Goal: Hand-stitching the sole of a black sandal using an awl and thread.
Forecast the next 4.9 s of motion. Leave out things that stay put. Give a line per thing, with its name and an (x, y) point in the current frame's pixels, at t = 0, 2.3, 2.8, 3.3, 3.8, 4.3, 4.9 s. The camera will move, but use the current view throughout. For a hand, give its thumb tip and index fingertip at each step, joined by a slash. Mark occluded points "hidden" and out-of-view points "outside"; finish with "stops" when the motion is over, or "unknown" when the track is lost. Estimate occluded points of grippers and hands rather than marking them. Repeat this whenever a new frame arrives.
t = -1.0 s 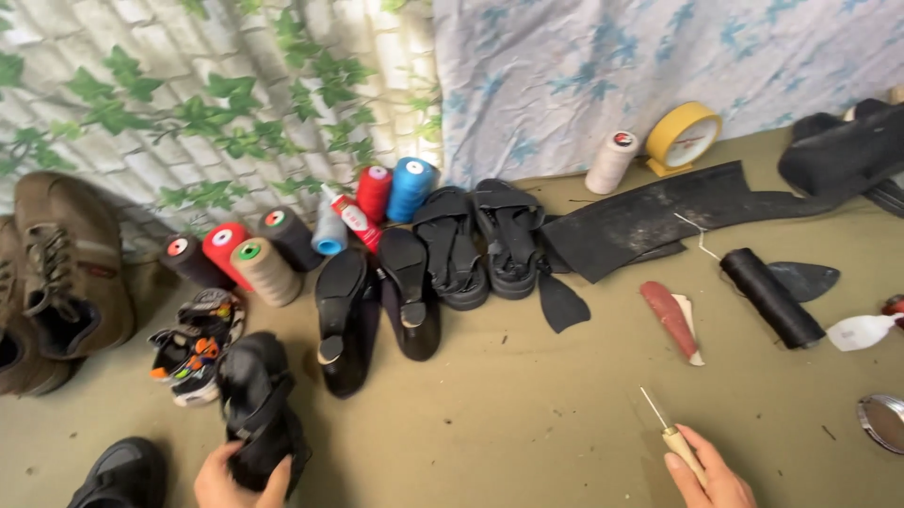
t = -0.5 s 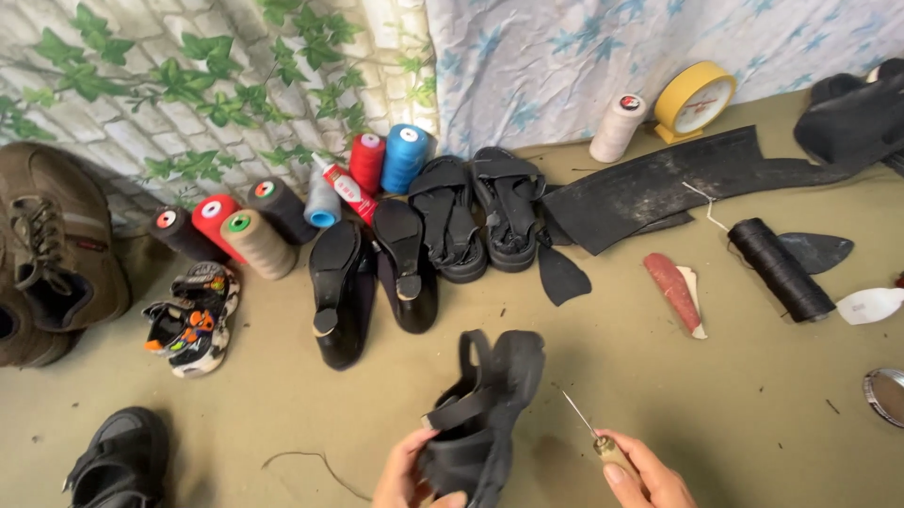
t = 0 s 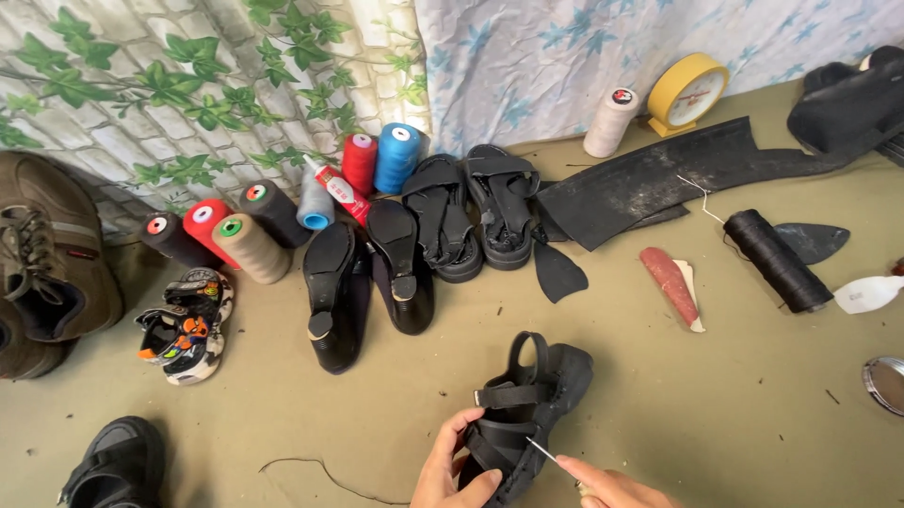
wooden-handled awl: (572, 473) hidden hidden (570, 485) (566, 491) (564, 482) (577, 483)
left hand: (496, 474)/(484, 413) (492, 464)/(499, 463) (505, 466)/(506, 454) (511, 483)/(518, 462) (510, 483)/(511, 456) (518, 490)/(514, 454) (526, 492)/(513, 453)

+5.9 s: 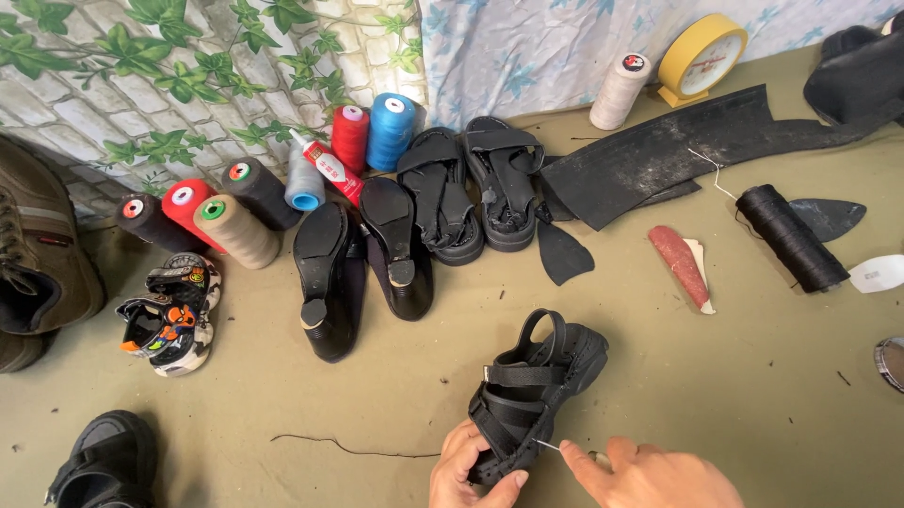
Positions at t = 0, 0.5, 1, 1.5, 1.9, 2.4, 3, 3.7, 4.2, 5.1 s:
black strappy sandal: (533, 392) (531, 389) (526, 385) (534, 387) (532, 393) (519, 385) (541, 410) (539, 403) (526, 393) (524, 393)
wooden-handled awl: (583, 456) (582, 450) (574, 443) (567, 452) (560, 459) (572, 459) (628, 451) (625, 440) (610, 436) (603, 427)
left hand: (523, 475)/(511, 437) (521, 472)/(510, 433) (519, 465)/(479, 434) (536, 449)/(499, 433) (532, 454)/(497, 442) (494, 463)/(473, 428) (587, 491)/(595, 481) (518, 499)/(505, 458) (542, 503)/(540, 469) (517, 464)/(528, 451)
right hand: outside/(572, 446) outside/(570, 439) (600, 494)/(561, 432) (581, 487)/(558, 439) (561, 452)/(560, 436) (580, 475)/(554, 439) (613, 479)/(586, 414) (604, 469)/(590, 412) (587, 459)/(578, 405) (580, 444)/(564, 408)

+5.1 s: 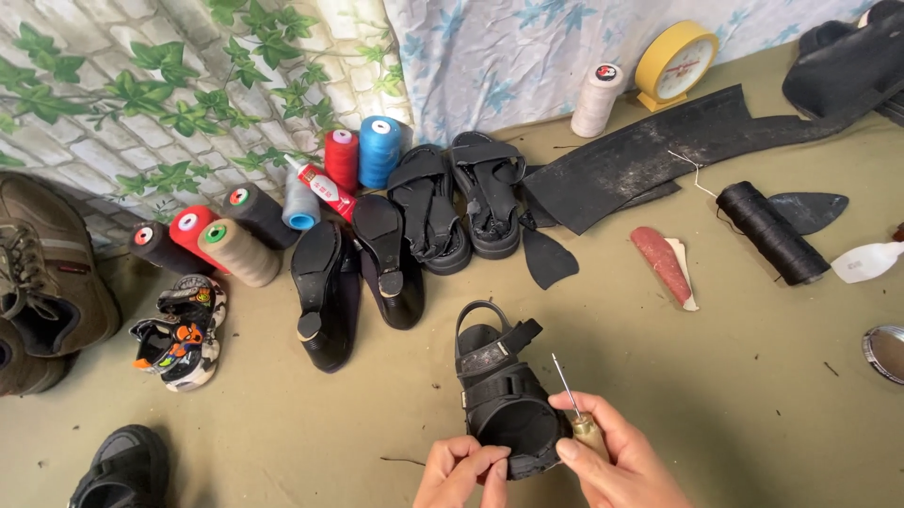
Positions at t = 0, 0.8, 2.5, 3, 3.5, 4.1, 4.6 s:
black strappy sandal: (507, 395) (514, 391) (530, 413) (526, 412) (525, 407) (531, 399) (536, 397)
wooden-handled awl: (583, 425) (601, 433) hidden hidden outside outside outside
left hand: (500, 463)/(511, 450) (513, 457)/(521, 454) (555, 491)/(557, 480) (548, 484)/(551, 466) (549, 479)/(552, 463) (553, 465)/(565, 450) (558, 459)/(562, 451)

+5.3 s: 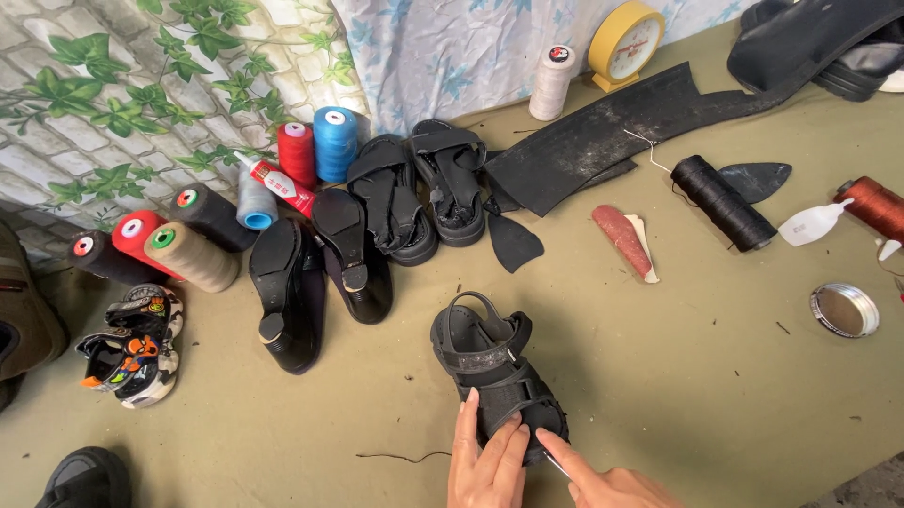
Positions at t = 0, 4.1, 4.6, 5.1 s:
right hand: (581, 499)/(549, 431) (581, 504)/(563, 468) outside/(574, 460) (573, 499)/(559, 462)

